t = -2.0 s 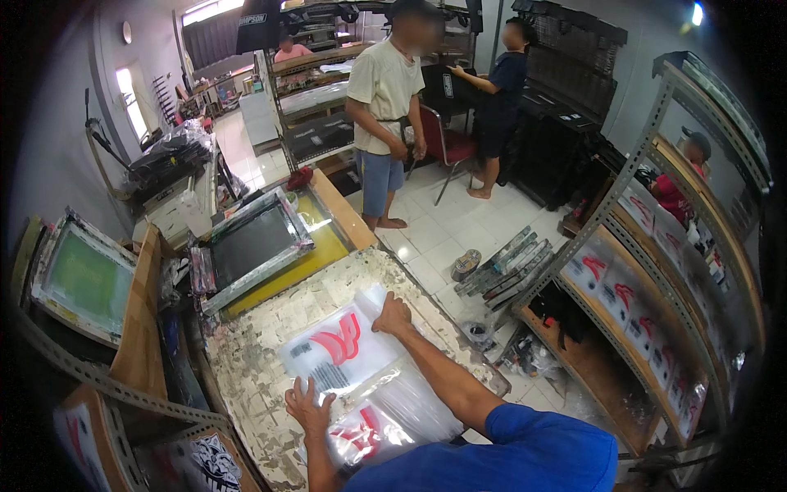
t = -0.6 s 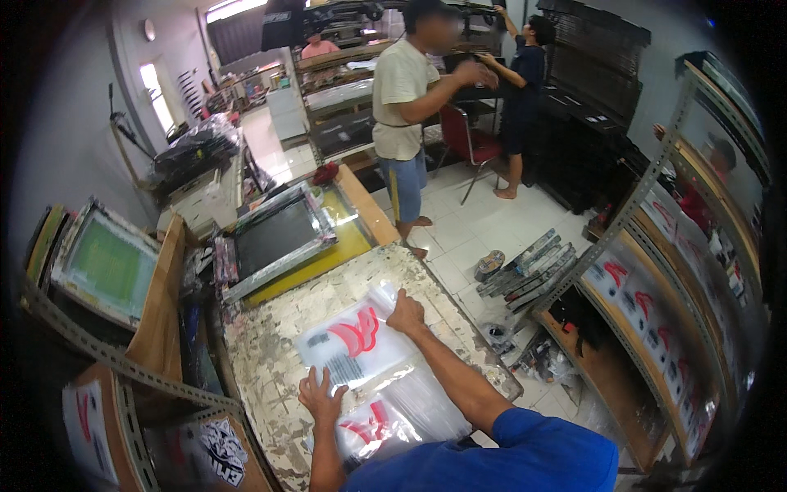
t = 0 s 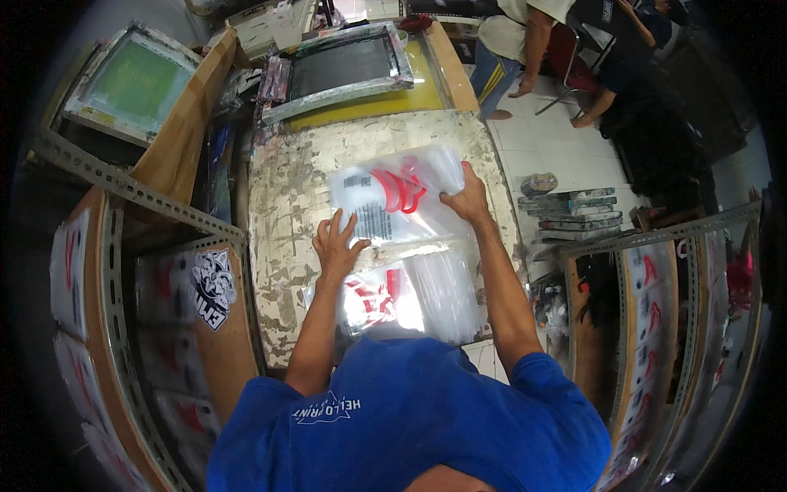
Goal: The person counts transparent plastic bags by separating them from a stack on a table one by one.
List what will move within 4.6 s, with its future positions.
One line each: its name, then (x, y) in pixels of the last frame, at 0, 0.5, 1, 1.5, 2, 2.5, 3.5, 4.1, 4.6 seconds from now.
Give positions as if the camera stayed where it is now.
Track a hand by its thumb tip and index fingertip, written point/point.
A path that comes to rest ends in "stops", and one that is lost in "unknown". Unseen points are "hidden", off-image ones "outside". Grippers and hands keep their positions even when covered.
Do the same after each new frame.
bundle of clear plastic bags with red logo: (401, 197) (389, 219) (394, 205) (407, 190) (403, 190) (402, 192) (365, 181) (362, 299) (366, 303)
left hand: (369, 245)/(354, 218) (366, 246)/(356, 222) (350, 227)/(339, 212) (356, 202)/(338, 180) (358, 204)/(338, 181) (360, 203)/(339, 178) (318, 194)/(313, 189) (316, 307)/(308, 299) (323, 308)/(287, 289)
right hand: (441, 198)/(455, 169) (432, 253)/(421, 236) (437, 227)/(444, 198) (453, 178)/(475, 154) (445, 175)/(467, 158) (443, 178)/(452, 160) (417, 191)/(426, 169) (406, 285)/(418, 252) (407, 294)/(424, 259)

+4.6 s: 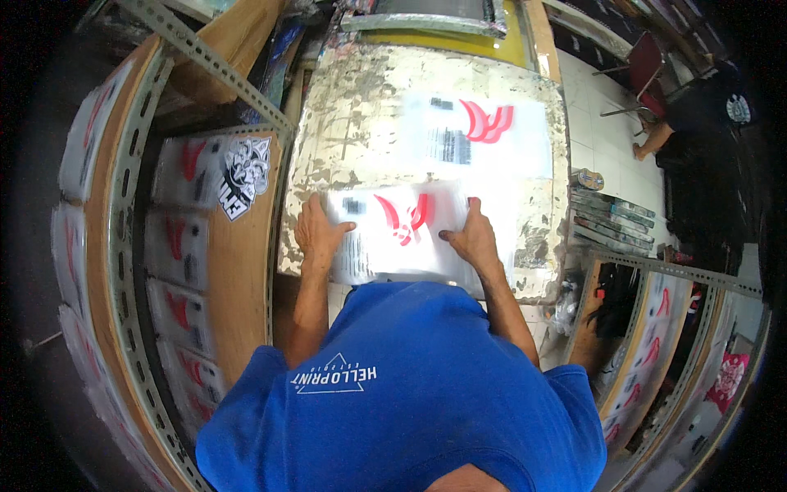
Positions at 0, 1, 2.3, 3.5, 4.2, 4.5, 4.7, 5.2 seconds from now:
bundle of clear plastic bags with red logo: (477, 133) (477, 133) (463, 135) (471, 136) (477, 125) (484, 100) stops
left hand: (351, 225)/(319, 196) (383, 230)/(388, 195) (393, 213)/(381, 181) (414, 139)/(398, 96) (422, 125)/(412, 101) (412, 109)/(404, 94) (420, 106)/(408, 88) (421, 116)/(423, 78)
right hand: (445, 232)/(470, 202) (420, 205)/(426, 194) (513, 133)/(523, 126) (507, 133)/(531, 115) (525, 151)/(528, 127) (527, 134)/(547, 117) (521, 146)/(542, 130) (509, 155)/(526, 129)

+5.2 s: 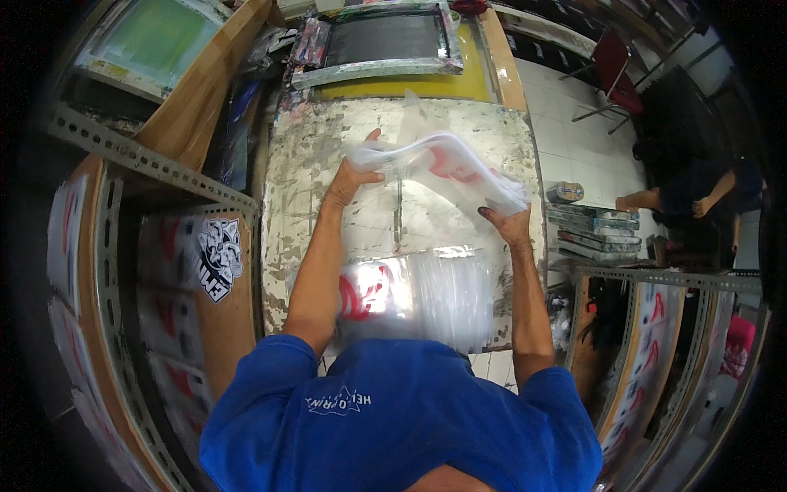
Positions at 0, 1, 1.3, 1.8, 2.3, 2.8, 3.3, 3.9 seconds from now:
bundle of clear plastic bags with red logo: (439, 166) (471, 169) (469, 165) (452, 160) (446, 159) (368, 296) hidden hidden
thick stack of clear printed plastic bags: (412, 298) (412, 298) (412, 298) (412, 298) (412, 298) (395, 301) (379, 303) (394, 289)
left hand: (383, 181)/(381, 136) (440, 135)/(439, 126) (431, 137)/(427, 120) (399, 160)/(393, 144) (385, 149)/(381, 145) (307, 300)/(304, 294) (316, 302)/(311, 298) (322, 301)/(312, 291)
right hand: (477, 208)/(493, 176) (504, 189)/(514, 175) (503, 189)/(515, 170) (491, 203)/(503, 187) (496, 181)/(510, 169) (416, 283)/(424, 251) (377, 272)/(380, 231) (370, 285)/(371, 257)

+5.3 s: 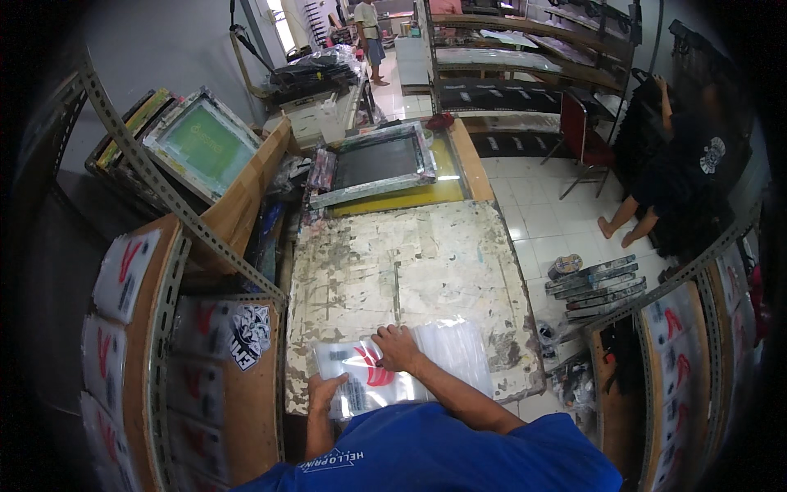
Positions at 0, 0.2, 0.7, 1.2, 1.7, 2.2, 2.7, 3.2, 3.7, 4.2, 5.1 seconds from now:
thick stack of clear printed plastic bags: (403, 365) (404, 365) (402, 365) (408, 367) (413, 365) (416, 364) (418, 362) (410, 365) (415, 365) (425, 365) (413, 362)
left hand: (346, 375)/(338, 371) (349, 375)/(343, 371) (346, 378)/(338, 372) (353, 377)/(345, 370) (360, 376)/(352, 362) (364, 374)/(356, 359) (367, 375)/(343, 361) (357, 379)/(355, 367) (369, 374)/(360, 353) (379, 348)/(369, 347) (357, 353)/(358, 350)
right hand: (379, 364)/(378, 341) (379, 363)/(377, 341) (386, 369)/(377, 345) (402, 372)/(390, 357) (403, 368)/(392, 355) (403, 367)/(392, 354) (405, 366)/(392, 351) (456, 349)/(488, 318) (459, 354)/(487, 338) (457, 352)/(483, 334) (416, 339)/(413, 313)

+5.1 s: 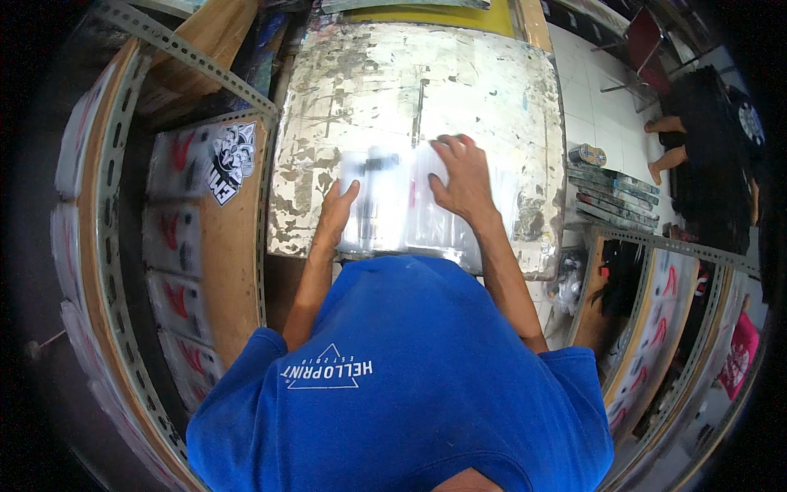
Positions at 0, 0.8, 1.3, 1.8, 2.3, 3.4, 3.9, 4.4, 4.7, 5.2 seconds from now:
left hand: (357, 182)/(358, 178) (316, 173)/(358, 172) (343, 185)/(356, 184) (364, 201)/(355, 193) (360, 204)/(346, 193) (357, 202)/(347, 193) (357, 199)/(349, 193) (366, 195)/(348, 195) (372, 196)/(354, 193) (377, 197)/(364, 185)
right hand: (435, 175)/(437, 143) (374, 150)/(358, 136) (400, 170)/(395, 148) (414, 188)/(408, 164) (435, 200)/(437, 192) (453, 213)/(438, 201) (450, 219)/(453, 214) (463, 225)/(463, 219) (466, 227)/(467, 219) (473, 227)/(470, 219)

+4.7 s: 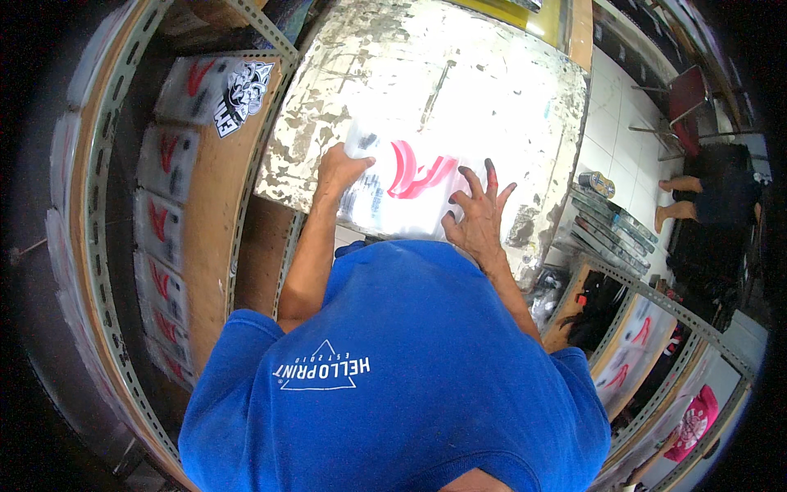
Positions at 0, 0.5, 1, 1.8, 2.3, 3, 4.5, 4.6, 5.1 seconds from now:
thick stack of clear printed plastic bags: (421, 187) (420, 188) (423, 186) (444, 199) (455, 201) (458, 201) (440, 128) (441, 128) (448, 124)
left hand: (370, 161)/(353, 154) (374, 163)/(365, 148) (366, 169)/(361, 149) (419, 175)/(399, 167) (424, 181)/(398, 163) (439, 185)/(431, 171) (385, 119)/(395, 107) (374, 105)/(394, 101) (435, 77)/(414, 71)
right hand: (454, 214)/(457, 207) (461, 217)/(460, 208) (462, 219)/(476, 172) (462, 218)/(482, 172) (475, 210)/(538, 193) (473, 209)/(500, 197) (446, 181)/(469, 132) (445, 181)/(471, 130) (447, 181)/(477, 127)

